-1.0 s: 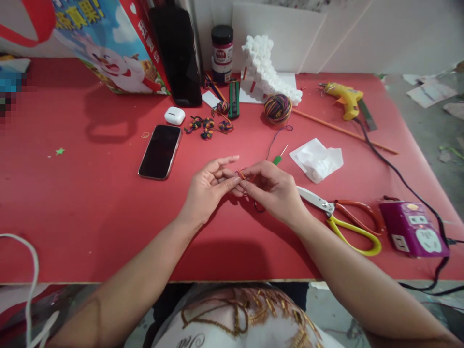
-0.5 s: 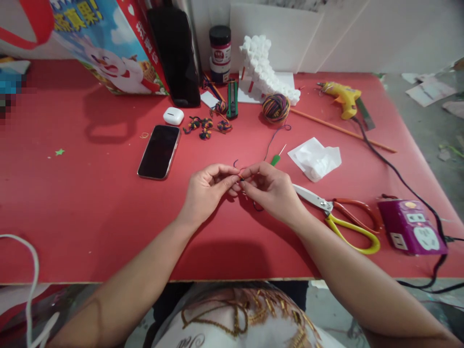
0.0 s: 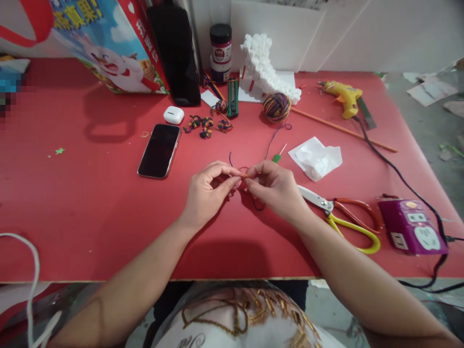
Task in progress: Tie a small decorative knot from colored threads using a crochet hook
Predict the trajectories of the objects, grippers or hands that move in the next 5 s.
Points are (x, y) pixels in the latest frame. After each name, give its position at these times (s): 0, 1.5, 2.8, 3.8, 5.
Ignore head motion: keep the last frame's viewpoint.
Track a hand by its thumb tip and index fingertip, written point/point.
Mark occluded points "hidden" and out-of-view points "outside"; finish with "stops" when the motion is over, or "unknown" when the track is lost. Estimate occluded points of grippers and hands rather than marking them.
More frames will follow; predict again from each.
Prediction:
multicolored thread strand: (243, 177) (245, 175) (243, 175) (245, 180) (249, 188)
left hand: (242, 177)/(241, 179) (251, 176)/(236, 181) (250, 179)/(241, 176) (246, 179)/(235, 184) (255, 189)/(240, 194)
right hand: (242, 182)/(247, 179) (245, 180)/(245, 175) (241, 177)/(249, 173) (259, 164)/(257, 157) (251, 165)/(255, 172)

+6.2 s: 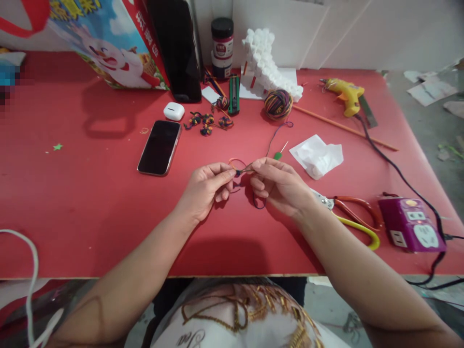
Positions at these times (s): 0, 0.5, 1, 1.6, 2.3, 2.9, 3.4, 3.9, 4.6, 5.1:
left hand: (243, 172)/(235, 179) (247, 176)/(241, 182) (249, 181)/(244, 183) (246, 177)/(235, 181) (240, 166)/(229, 172) (243, 171)/(232, 174) (241, 169)/(228, 179) (238, 171)/(231, 176) (242, 181)/(235, 173) (246, 176)/(240, 172)
right hand: (252, 164)/(254, 170) (253, 162)/(256, 171) (252, 164)/(256, 173) (250, 167)/(252, 165) (229, 193)/(230, 200) (221, 203)/(216, 210) (215, 211)/(210, 219) (224, 217)/(223, 220) (235, 183)/(238, 185) (237, 175)/(240, 182)

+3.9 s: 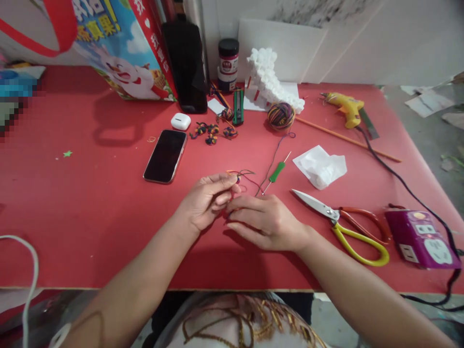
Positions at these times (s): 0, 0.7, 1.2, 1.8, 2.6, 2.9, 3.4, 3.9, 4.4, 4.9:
multicolored thread strand: (244, 179) (243, 185) (245, 182) (248, 182) (253, 188) (253, 190) (251, 193) (251, 193) (243, 183) (241, 181)
left hand: (244, 180)/(236, 185) (248, 191)/(241, 182) (252, 186)/(245, 182) (254, 185)/(245, 190) (259, 188)/(247, 190) (254, 183)/(239, 186) (251, 181)/(239, 184) (249, 179)/(238, 183) (233, 176)/(230, 181) (228, 172)/(227, 175)
right hand: (230, 227)/(229, 230) (240, 192)/(243, 194) (243, 184)/(245, 192) (250, 171)/(248, 185) (249, 174)/(251, 187) (261, 167)/(263, 172) (252, 173)/(261, 190) (262, 162)/(265, 179) (260, 167)/(258, 180) (251, 173)/(259, 188)

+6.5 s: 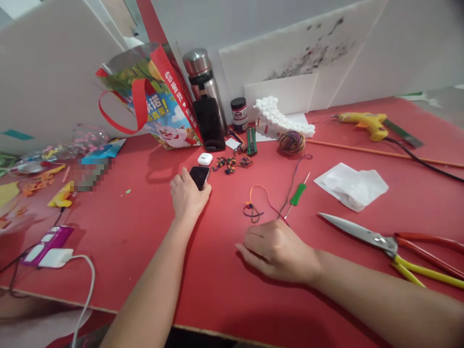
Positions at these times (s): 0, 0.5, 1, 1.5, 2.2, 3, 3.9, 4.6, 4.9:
multicolored thread strand: (257, 201) (257, 201) (267, 203) (268, 201) (252, 204) (268, 208) (270, 199) (265, 194) (264, 190)
green-handled crochet hook: (298, 194) (298, 194) (298, 194) (298, 194) (298, 194) (298, 194) (307, 183) (340, 168) (291, 190)
left hand: (204, 183)/(183, 169) (239, 194)/(225, 178) (260, 205)/(255, 205) (260, 191)/(261, 197) (248, 190)/(250, 194) (258, 207)/(254, 207) (260, 195)/(254, 184) (256, 189)/(246, 180) (262, 191)/(253, 184)
right hand: (239, 246)/(253, 258) (239, 248)/(252, 259) (239, 254)/(253, 260) (238, 253)/(253, 258) (254, 214)/(257, 215) (286, 186)/(281, 184) (313, 190)/(313, 184) (303, 149)/(300, 171) (263, 186)/(274, 190)

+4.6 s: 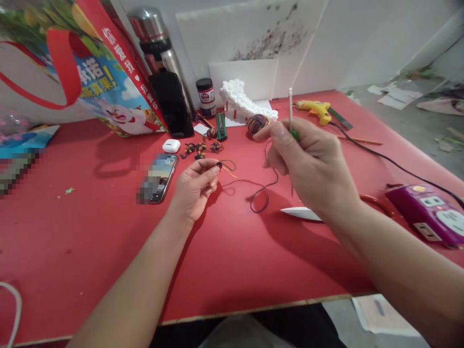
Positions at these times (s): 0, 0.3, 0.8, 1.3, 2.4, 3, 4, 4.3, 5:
green-handled crochet hook: (293, 136) (255, 168) (257, 168) (257, 169) (257, 172) (254, 174) (258, 172) (263, 170) (267, 170)
left hand: (224, 172)/(214, 164) (229, 173)/(221, 168) (234, 177)/(229, 177) (226, 168)/(227, 172) (245, 179)/(234, 179) (241, 179)/(233, 180) (237, 177)/(240, 181) (240, 177)/(241, 181) (238, 174)/(232, 178)
right hand: (261, 122)/(261, 146) (229, 165)/(241, 172) (234, 174)/(245, 180) (233, 177)/(247, 180) (237, 176)/(238, 179) (231, 179)/(242, 185) (232, 176)/(246, 184) (238, 176)/(248, 183) (250, 156)/(250, 166)

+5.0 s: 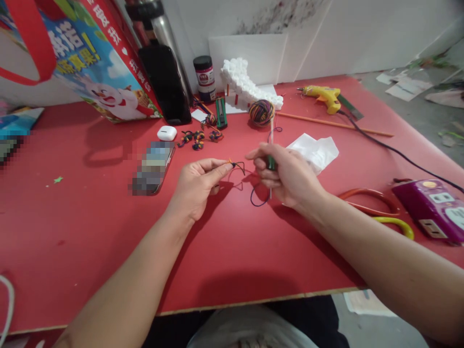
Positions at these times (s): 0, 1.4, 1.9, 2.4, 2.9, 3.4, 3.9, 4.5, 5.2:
multicolored thread strand: (238, 167) (234, 166) (237, 164) (238, 169) (242, 170) (237, 173) (239, 175) (234, 169) (236, 181)
green-handled crochet hook: (271, 160) (296, 137) (277, 157) (264, 167) (273, 164) (265, 163) (263, 166) (265, 167) (263, 173)
left hand: (239, 165)/(233, 170) (229, 161)/(221, 165) (237, 162)/(228, 164) (247, 168)/(239, 173) (244, 167)/(233, 176) (236, 171)/(229, 167) (234, 171)/(241, 173) (230, 159)/(221, 163) (223, 174)/(228, 178)
right hand: (253, 145)/(252, 157) (258, 141)/(267, 134) (246, 153)/(250, 153) (242, 162)/(237, 152) (242, 155)/(241, 163) (238, 168)/(240, 161) (235, 178)/(238, 165) (238, 175)/(240, 163) (244, 184)/(244, 176)

